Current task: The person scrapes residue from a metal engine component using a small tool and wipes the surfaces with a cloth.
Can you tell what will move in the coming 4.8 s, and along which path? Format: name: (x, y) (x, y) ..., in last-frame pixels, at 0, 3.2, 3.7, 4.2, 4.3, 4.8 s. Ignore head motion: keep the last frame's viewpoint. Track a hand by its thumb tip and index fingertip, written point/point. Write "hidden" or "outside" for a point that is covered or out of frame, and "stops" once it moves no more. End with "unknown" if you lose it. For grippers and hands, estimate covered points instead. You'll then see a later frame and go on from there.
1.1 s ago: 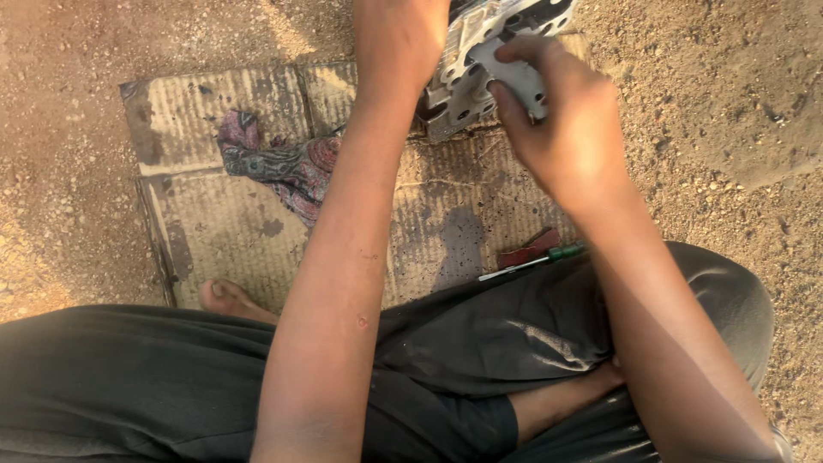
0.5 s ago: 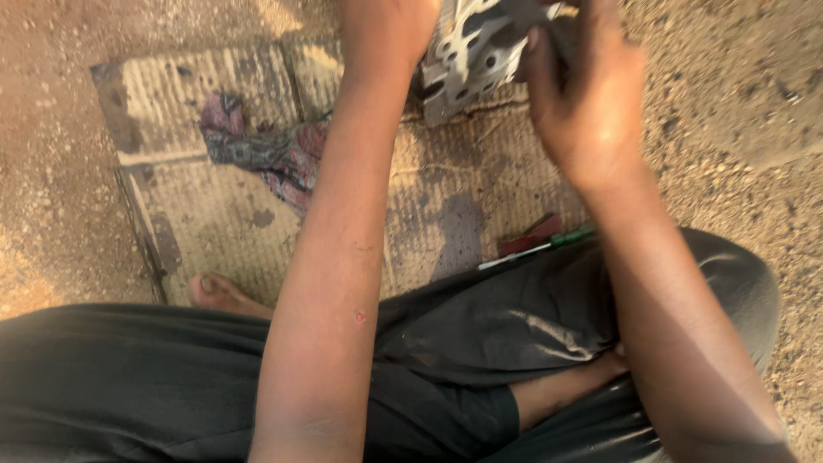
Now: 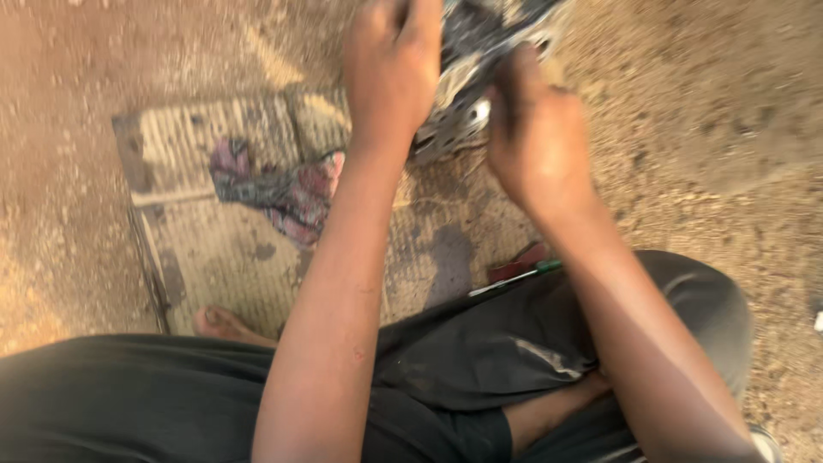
finned metal cylinder head: (469, 62) hidden hidden (481, 46) (480, 34) (485, 23)
flat metal scraper blade: hidden hidden (505, 76) (499, 84) (484, 80) (481, 80)
right hand: (494, 78)/(497, 58) (492, 121)/(478, 84) (519, 97)/(503, 76) (512, 113)/(497, 81) (511, 114)/(499, 81) (505, 104)/(492, 71)

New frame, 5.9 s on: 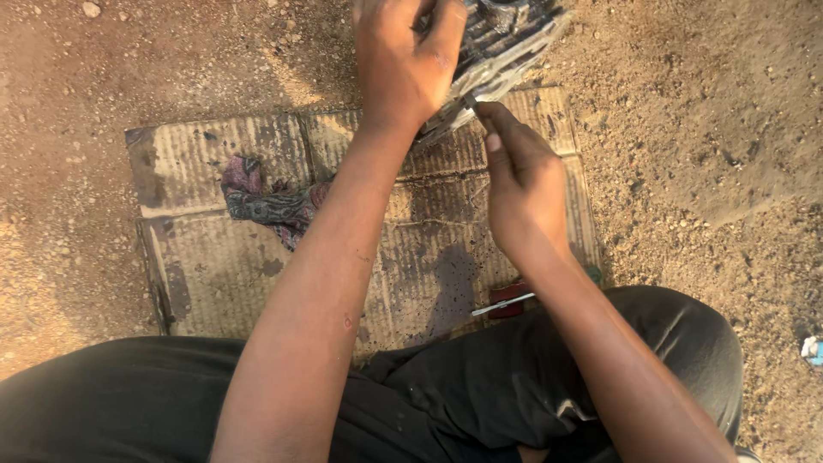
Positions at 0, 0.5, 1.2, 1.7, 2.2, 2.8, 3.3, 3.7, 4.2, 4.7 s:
finned metal cylinder head: (481, 46) (483, 46) (486, 45) (483, 38) (494, 35) (496, 26) (502, 36) (506, 33) (500, 32) (505, 26)
flat metal scraper blade: (472, 103) (480, 104) (477, 99) (474, 99) (478, 102) (507, 91) (504, 96) (498, 82) (529, 95) (503, 102)
left hand: outside/(442, 10) outside/(447, 12) outside outside/(452, 2) outside outside outside/(453, 2) outside outside outside
right hand: (506, 118)/(493, 92) (499, 131)/(487, 105) (497, 121)/(488, 84) (511, 128)/(499, 102) (516, 124)/(504, 99) (544, 139)/(528, 107) (551, 141)/(525, 109) (511, 105)/(486, 70) (541, 122)/(549, 110) (528, 123)/(542, 118)

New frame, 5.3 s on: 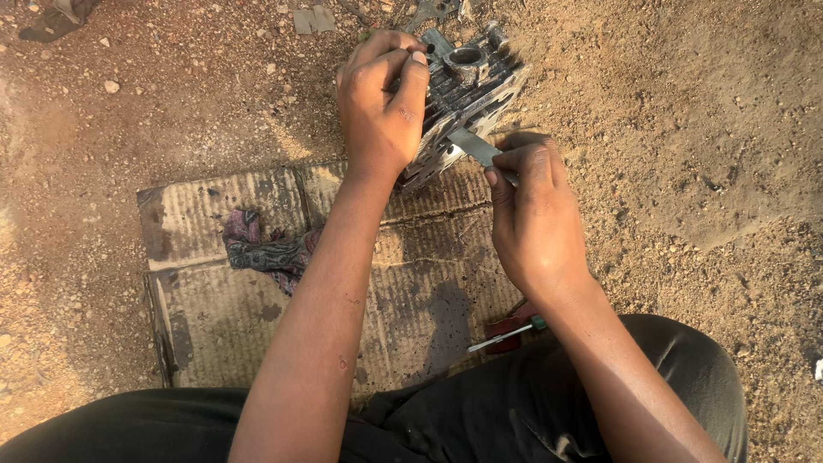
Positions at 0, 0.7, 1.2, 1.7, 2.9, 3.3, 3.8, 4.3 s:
finned metal cylinder head: (455, 103) (451, 102) (449, 105) (445, 99) (461, 115) (461, 115) (483, 184) (475, 148)
flat metal scraper blade: (477, 148) (461, 157) (462, 155) (461, 146) (529, 189) (405, 251) (594, 148) (560, 135)
left hand: (414, 62)/(424, 66) (416, 62)/(419, 66) (418, 68)/(413, 59) (417, 62)/outside (340, 141)/(311, 118) (369, 248)/(346, 212) (471, 211)/(403, 88) (497, 118)/(391, 125)
right hand: (492, 169)/(505, 161) (474, 185)/(491, 178) (466, 171)/(477, 156) (485, 168)/(498, 159) (535, 178)/(525, 170) (417, 273)/(405, 233) (586, 174)/(565, 165) (560, 165)/(546, 172)

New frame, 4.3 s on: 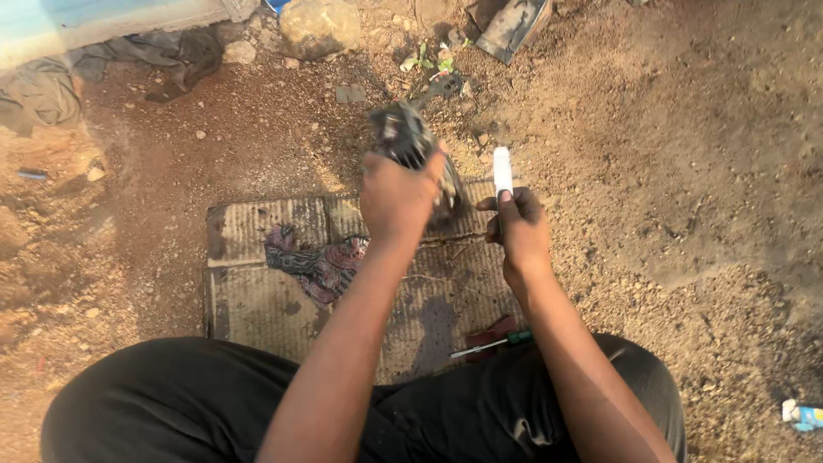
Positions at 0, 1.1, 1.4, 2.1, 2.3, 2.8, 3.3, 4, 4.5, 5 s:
flat metal scraper blade: (503, 172) (459, 223) (451, 231) (448, 227) (464, 220) (460, 222) stops
left hand: (443, 152)/(381, 158) (460, 195)/(383, 174) (460, 189)/(381, 162) (460, 186)/(389, 169) (462, 186)/(390, 171) (461, 184)/(390, 169) (460, 181)/(389, 167) stops
right hand: (504, 193)/(496, 199) (469, 237)/(475, 234) (460, 236)/(469, 246) (453, 234)/(452, 248) (477, 242)/(481, 230) (459, 240)/(471, 243) (462, 233)/(471, 240) (447, 232)/(465, 243) (443, 231)/(462, 253) (437, 226)/(449, 255)

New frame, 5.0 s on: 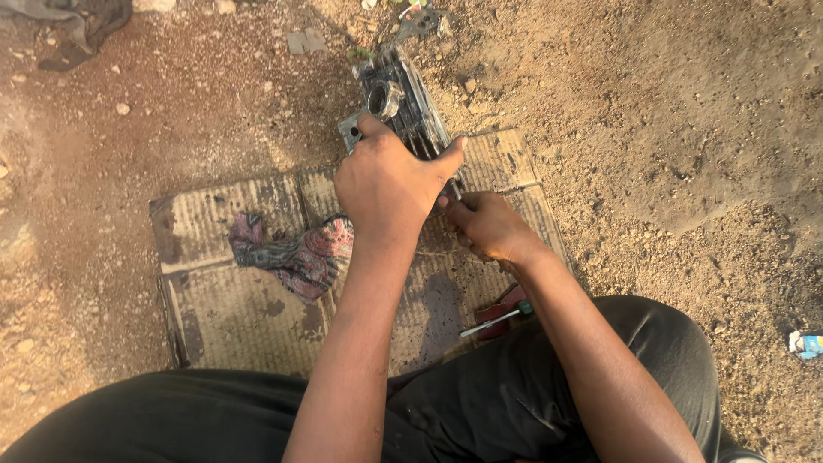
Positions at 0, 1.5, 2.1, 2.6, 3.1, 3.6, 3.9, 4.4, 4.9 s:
finned metal cylinder head: (401, 121) (426, 116) (444, 122) (450, 121) stops
flat metal scraper blade: (457, 190) (491, 194) (497, 184) (471, 204) (471, 192) (477, 203) (475, 202) (473, 195) (539, 186)
left hand: (459, 144)/(375, 137) (488, 141)/(424, 124) (468, 118)/(443, 134) (450, 162)/(408, 90) (448, 157)/(418, 92) stops
right hand: (436, 199)/(452, 230) (502, 201)/(503, 201) (507, 200)/(510, 189) (477, 215)/(484, 205) (477, 201)/(475, 201) (485, 199)/(482, 209) (480, 201)/(473, 204) (481, 198)/(482, 208) (523, 196)/(516, 196)

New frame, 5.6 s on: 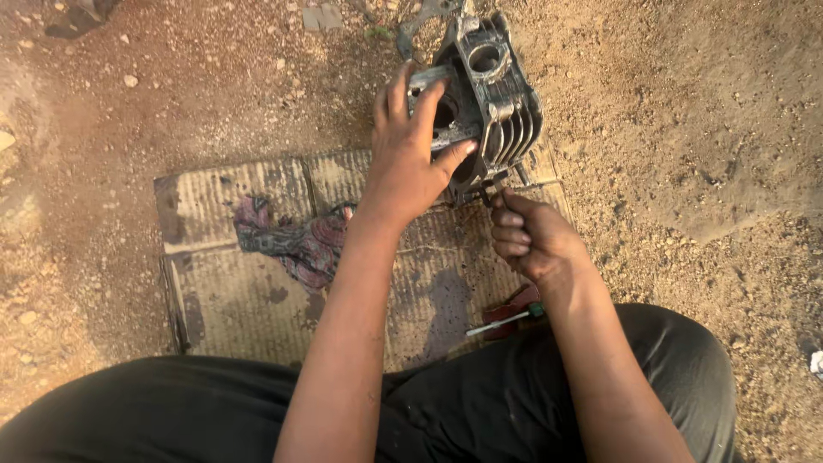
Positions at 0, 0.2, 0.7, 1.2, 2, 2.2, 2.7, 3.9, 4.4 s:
flat metal scraper blade: (496, 192) (528, 173) (491, 207) (496, 189) (501, 184) (499, 188) (490, 192) stops
right hand: (501, 192)/(497, 204) (528, 184)/(511, 199) (499, 197)/(494, 209) (503, 192)/(500, 206) (503, 191)/(500, 205) (502, 193)/(500, 208) (504, 190)/(498, 205) (503, 195)/(503, 214) (501, 198)/(499, 211)

